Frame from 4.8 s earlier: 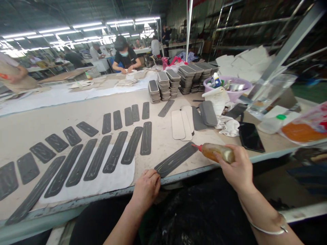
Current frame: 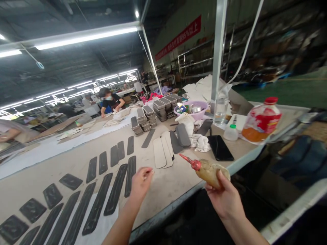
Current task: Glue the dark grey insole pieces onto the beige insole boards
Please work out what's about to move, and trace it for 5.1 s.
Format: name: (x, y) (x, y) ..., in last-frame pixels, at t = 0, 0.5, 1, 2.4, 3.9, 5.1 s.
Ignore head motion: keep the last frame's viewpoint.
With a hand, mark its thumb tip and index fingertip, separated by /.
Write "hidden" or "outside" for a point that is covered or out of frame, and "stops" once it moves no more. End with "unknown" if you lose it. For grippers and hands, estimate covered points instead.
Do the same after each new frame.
glue squeeze bottle with red nozzle: (211, 173) (210, 173) (210, 176) (176, 188) (184, 199) (185, 198)
long dark grey insole piece: (175, 142) (176, 140) (177, 149) (161, 190) stops
left hand: (151, 173)/(151, 171) (182, 151)/(181, 151) (166, 167)/(168, 167) (143, 215)/(146, 213) stops
right hand: (218, 171)/(217, 169) (217, 170)/(215, 169) (215, 172)/(214, 169) (178, 191)/(179, 183) (182, 200)/(187, 188) (186, 199)/(188, 190)

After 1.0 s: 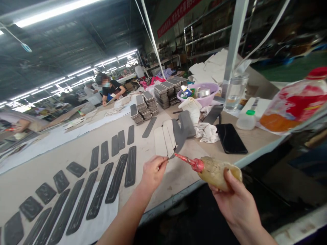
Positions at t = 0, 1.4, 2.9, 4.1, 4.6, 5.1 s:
glue squeeze bottle with red nozzle: (218, 174) (176, 185) (184, 199) (186, 197) (169, 214) (163, 212)
long dark grey insole piece: (178, 141) (160, 183) stops
left hand: (166, 160)/(168, 160) (141, 207)/(145, 205) stops
right hand: (226, 170)/(224, 166) (178, 188)/(179, 179) (182, 200)/(189, 187) (186, 199)/(189, 189) (175, 213)/(174, 203) (171, 210)/(168, 200)

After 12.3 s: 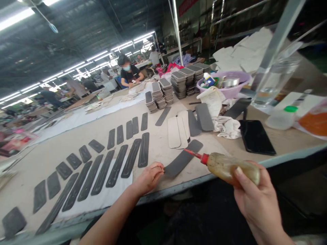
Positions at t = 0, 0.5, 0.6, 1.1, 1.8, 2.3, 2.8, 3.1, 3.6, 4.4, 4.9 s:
glue squeeze bottle with red nozzle: (231, 169) (188, 179) (185, 179) (180, 181) (211, 161) (220, 166) (197, 179) (179, 183) (193, 187) (186, 187) (187, 185)
long dark grey insole piece: (183, 159) (177, 166) stops
left hand: (162, 172)/(166, 174) (161, 192)/(166, 185) (161, 191)/(165, 187) (160, 190)/(164, 188) (160, 189)/(164, 186) (160, 189)/(164, 186) (160, 189)/(164, 189) (160, 189)/(163, 190) (161, 189)/(164, 187) stops
right hand: (238, 170)/(247, 164) (189, 182)/(194, 170) (186, 181)/(190, 171) (181, 184)/(184, 174) (211, 162)/(218, 155) (218, 165)/(228, 159) (197, 181)/(204, 170) (179, 184)/(183, 175) (193, 188)/(198, 179) (189, 187)/(190, 178) (191, 185)/(193, 178)

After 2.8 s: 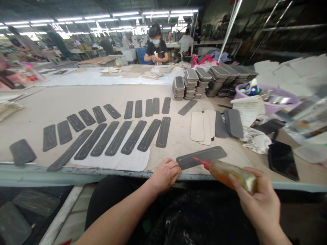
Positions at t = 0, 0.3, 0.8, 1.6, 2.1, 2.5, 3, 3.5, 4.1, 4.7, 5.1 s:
glue squeeze bottle with red nozzle: (231, 176) (210, 173) (225, 181) (218, 178) (220, 177) (249, 179) (219, 182) (241, 175) (273, 166) outside outside
long dark grey insole piece: (201, 157) (201, 157) (201, 157) (201, 157) (201, 157) (201, 157) (201, 157) (201, 157) (201, 157) (207, 161) (243, 156)
left hand: (180, 172)/(182, 173) (180, 172)/(180, 174) (181, 172)/(182, 171) (181, 170)/(180, 172) (180, 170)/(180, 171) (180, 170)/(183, 168) (182, 171)/(183, 171) (181, 171)/(183, 171) (181, 170)/(182, 170) (187, 173)/(186, 174) (212, 150)/(208, 153)
right hand: (232, 177)/(242, 170) (210, 174)/(217, 168) (226, 181)/(233, 176) (221, 180)/(227, 173) (223, 178)/(230, 173) (250, 181)/(262, 178) (219, 184)/(225, 178) (244, 176)/(254, 173) (295, 173)/(280, 166) outside outside

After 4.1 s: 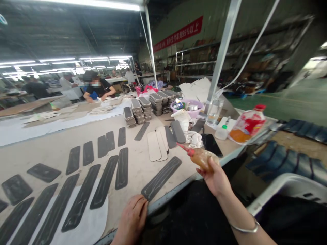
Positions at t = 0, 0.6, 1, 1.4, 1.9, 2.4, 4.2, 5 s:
glue squeeze bottle with red nozzle: (203, 159) (257, 151) (259, 148) (253, 144) (252, 141) (241, 142) (217, 142) (228, 141)
long dark grey insole piece: (161, 178) (163, 179) (173, 165) (151, 133) (153, 123) (156, 139) (151, 139) (151, 139)
left hand: (147, 204)/(149, 202) (151, 204)/(152, 205) (156, 172)/(155, 176) (135, 117)/(133, 119) (152, 124)/(151, 126) (159, 151)/(159, 149) (176, 185)/(174, 171) (168, 181)/(170, 179)
right hand: (211, 159)/(206, 156) (261, 155)/(247, 150) (259, 152)/(250, 148) (255, 147)/(249, 141) (247, 145)/(243, 141) (236, 147)/(237, 143) (207, 139)/(208, 137) (227, 145)/(230, 139)

